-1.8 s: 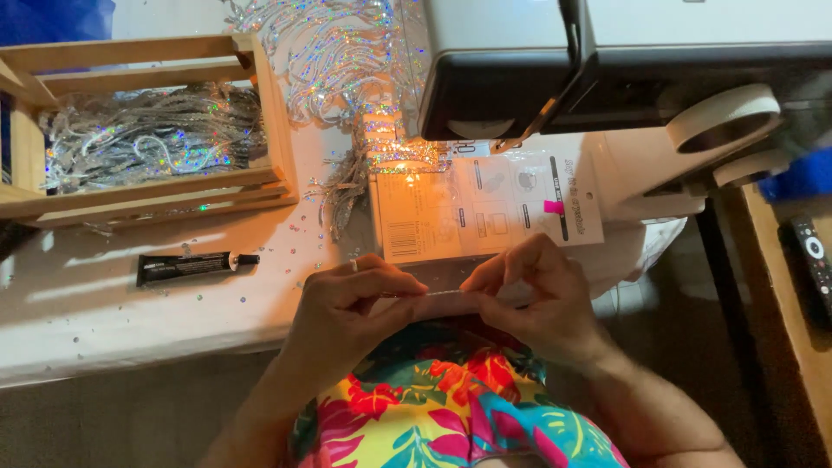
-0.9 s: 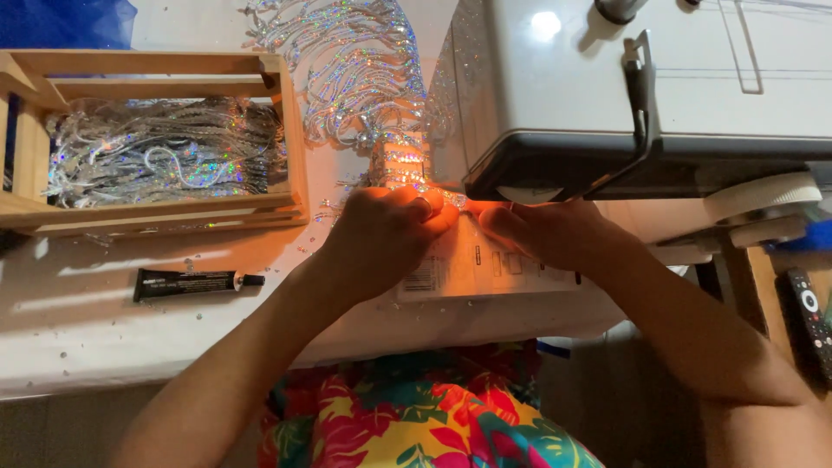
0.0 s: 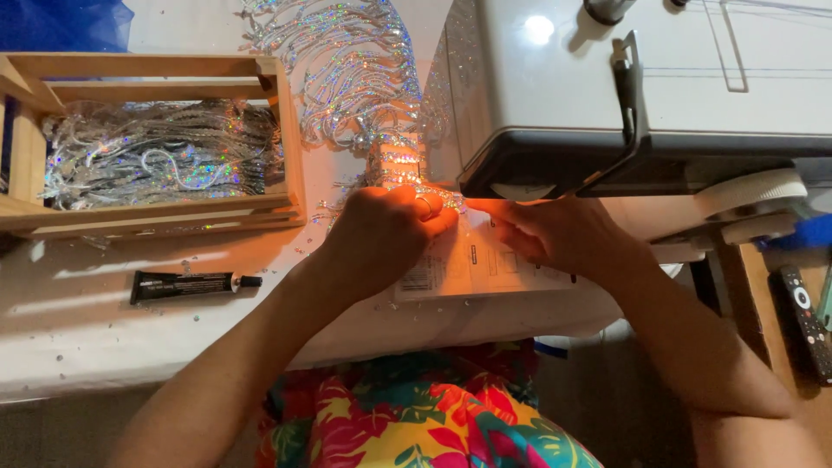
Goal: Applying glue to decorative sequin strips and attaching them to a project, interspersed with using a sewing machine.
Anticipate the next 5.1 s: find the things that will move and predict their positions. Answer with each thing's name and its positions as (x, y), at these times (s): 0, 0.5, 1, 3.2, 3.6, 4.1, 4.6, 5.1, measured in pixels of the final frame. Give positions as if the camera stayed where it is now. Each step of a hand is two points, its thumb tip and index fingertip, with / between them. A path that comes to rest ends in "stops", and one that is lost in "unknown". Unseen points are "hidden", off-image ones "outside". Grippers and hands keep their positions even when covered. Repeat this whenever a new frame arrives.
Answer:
silver sequin strip: (456, 207) (455, 205) (426, 213) stops
silver sequin strip: hidden hidden hidden hidden (136, 96) (285, 300) (340, 391) (384, 346)
left hand: (429, 224)/(430, 225) (427, 216)/(427, 225) (383, 222)/(380, 232) (147, 158)/(152, 163) (110, 101)/(115, 108) (227, 307)/(241, 285) (305, 373)/(353, 347) (384, 351)/(395, 337)
right hand: (499, 230)/(485, 213) (480, 233)/(483, 222) (473, 234)/(483, 223) (612, 319)/(621, 335) (556, 374)/(552, 366) (333, 402)/(315, 284) (400, 389)/(377, 379) (375, 417)/(380, 386)

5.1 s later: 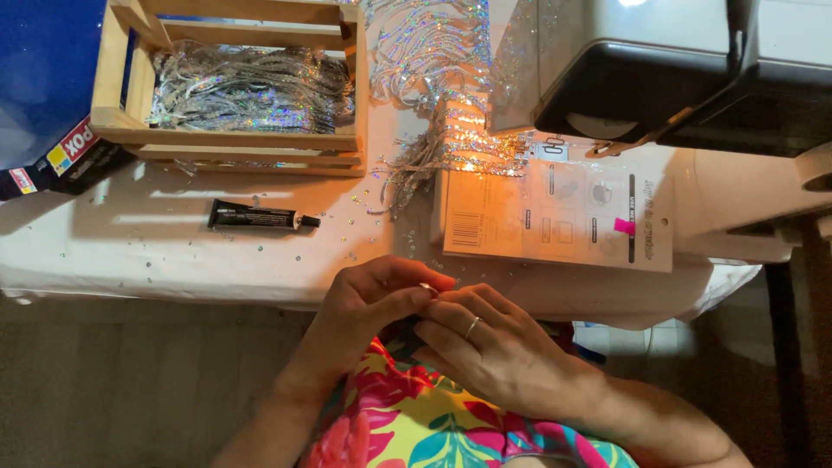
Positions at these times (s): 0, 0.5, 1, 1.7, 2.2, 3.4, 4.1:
silver sequin strip: (428, 291) (437, 281) (431, 296) (469, 303) (497, 247) (485, 168) (488, 164)
left hand: (427, 297)/(439, 286) (429, 289)/(443, 289) (427, 285)/(436, 293) (472, 313)/(461, 311) (482, 250)/(475, 258) (512, 220)/(514, 184) (520, 222)/(525, 179)
right hand: (411, 354)/(420, 327) (378, 382)/(421, 320) (389, 388)/(414, 339) (476, 306)/(475, 301) (523, 239)/(519, 238) (540, 186)/(546, 183) (543, 210)/(552, 196)

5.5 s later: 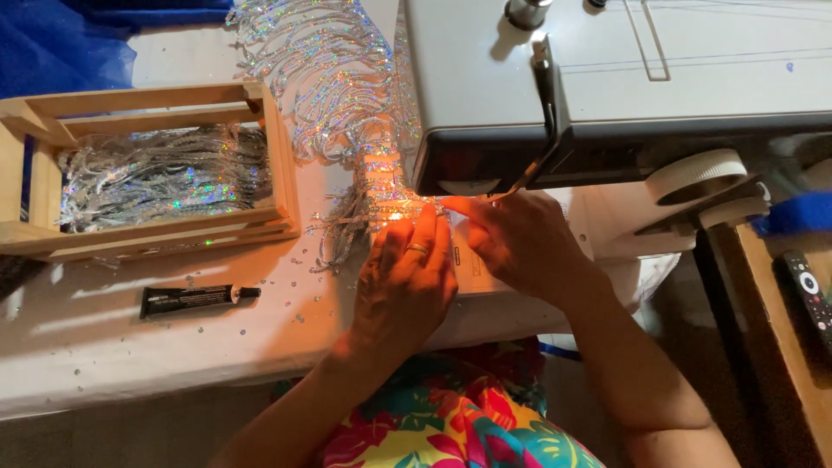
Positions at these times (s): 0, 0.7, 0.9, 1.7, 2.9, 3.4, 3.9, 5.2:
right hand: (458, 224)/(446, 202) (459, 223)/(451, 211) (458, 224)/(459, 215) (452, 220)/(449, 211) (452, 215)/(457, 217) (451, 218)/(465, 222) (457, 219)/(463, 217) (483, 220)/(476, 222)

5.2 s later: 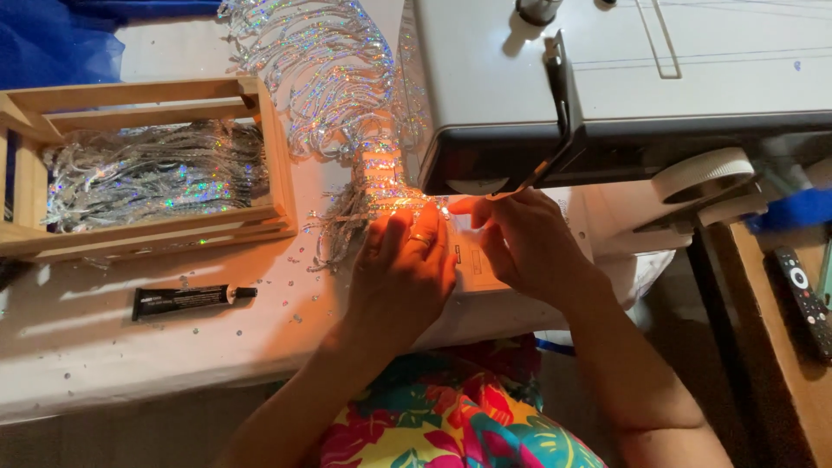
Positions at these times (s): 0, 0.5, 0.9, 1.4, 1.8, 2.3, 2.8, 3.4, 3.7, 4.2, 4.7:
left hand: (453, 255)/(443, 223) (452, 255)/(442, 225) (450, 255)/(443, 223) (452, 256)/(443, 224) (451, 256)/(441, 224) (451, 256)/(441, 220) (449, 256)/(440, 218) (450, 256)/(440, 219) (449, 259)/(440, 223) (449, 253)/(441, 222) (417, 244)/(416, 244)
right hand: (484, 220)/(477, 222) (486, 218)/(477, 219) (478, 233)/(474, 226) (478, 237)/(473, 231) (486, 235)/(480, 234) (490, 214)/(498, 220) (534, 210)/(537, 253) (506, 265)/(507, 273) (489, 241)/(506, 238) (472, 235)/(476, 239) (467, 233)/(474, 242)

